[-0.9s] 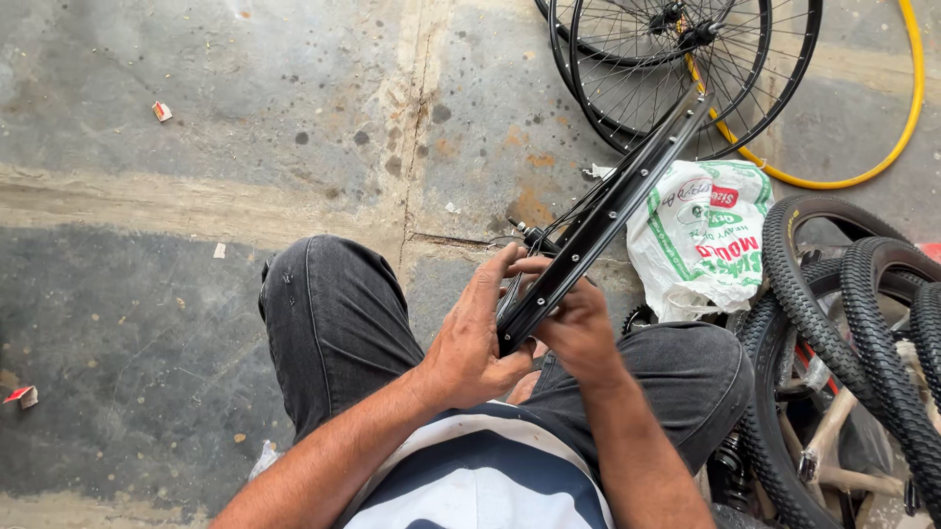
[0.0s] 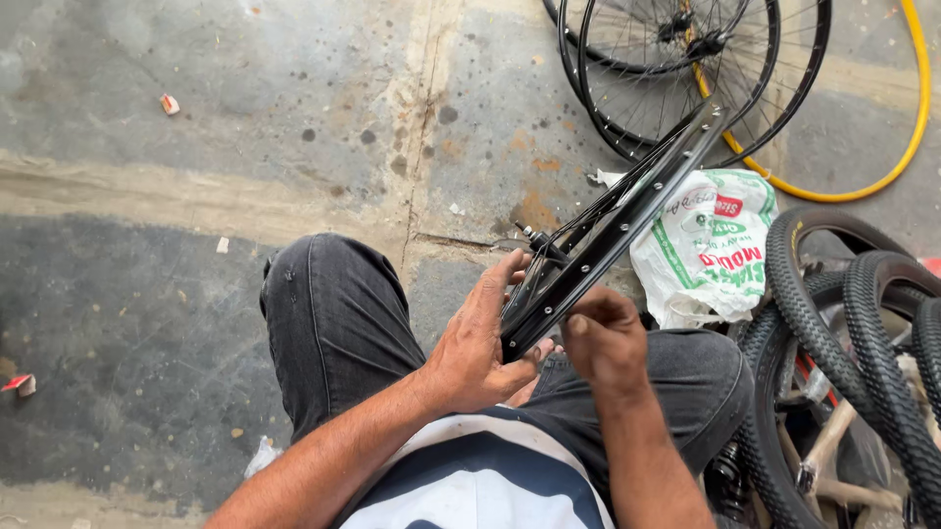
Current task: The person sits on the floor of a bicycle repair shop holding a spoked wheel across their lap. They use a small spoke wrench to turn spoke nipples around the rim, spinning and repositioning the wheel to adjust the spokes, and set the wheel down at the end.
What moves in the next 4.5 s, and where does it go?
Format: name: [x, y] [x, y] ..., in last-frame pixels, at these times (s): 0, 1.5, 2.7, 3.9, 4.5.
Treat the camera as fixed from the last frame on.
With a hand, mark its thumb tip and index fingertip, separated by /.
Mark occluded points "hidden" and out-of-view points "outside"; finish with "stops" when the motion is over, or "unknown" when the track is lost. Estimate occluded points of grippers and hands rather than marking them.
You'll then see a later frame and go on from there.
black spoked bicycle wheel: [595, 238] [604, 244] [611, 247] [601, 230] [620, 236]
left hand: [543, 352]/[517, 249] [539, 358]/[521, 252] [546, 362]/[529, 258] [552, 355]/[538, 251] [570, 291]/[596, 219]
right hand: [560, 327]/[562, 288] [536, 325]/[541, 290] [576, 337]/[580, 312] [566, 319]/[562, 303] [653, 330]/[675, 324]

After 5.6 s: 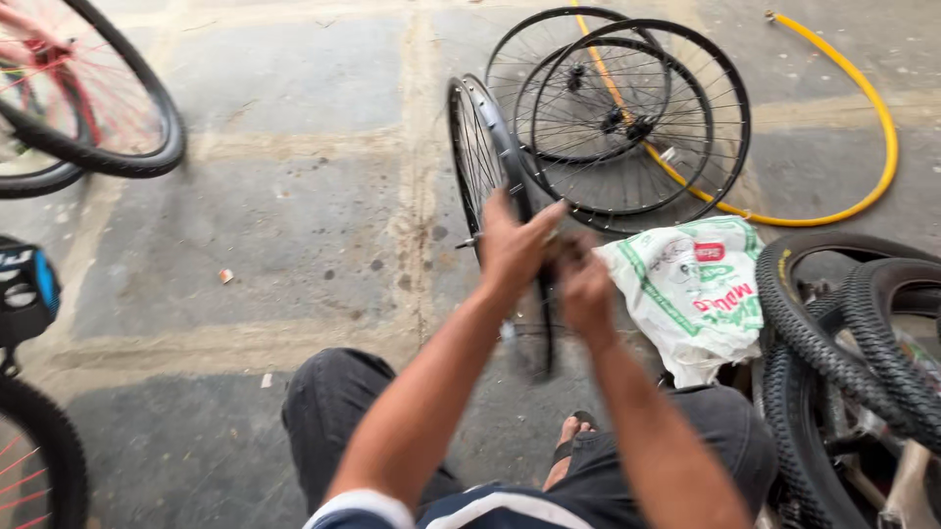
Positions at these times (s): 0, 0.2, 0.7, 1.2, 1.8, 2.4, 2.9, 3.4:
black spoked bicycle wheel: [503, 228] [500, 230] [502, 167] [498, 176] [496, 182] [522, 130] [513, 260] [515, 335]
small metal spoke wrench: hidden hidden [646, 160] hidden hidden [633, 165] [625, 228] [578, 293]
left hand: [560, 208]/[516, 182] [499, 252]/[492, 218] [491, 155]/[465, 103] unknown
right hand: [555, 248]/[552, 242] [500, 306]/[501, 299] [581, 248]/[587, 233] [638, 175]/[639, 177] [637, 172]/[639, 175] [638, 183]/[637, 187] [648, 238]/[648, 233] [563, 275]/[569, 277]

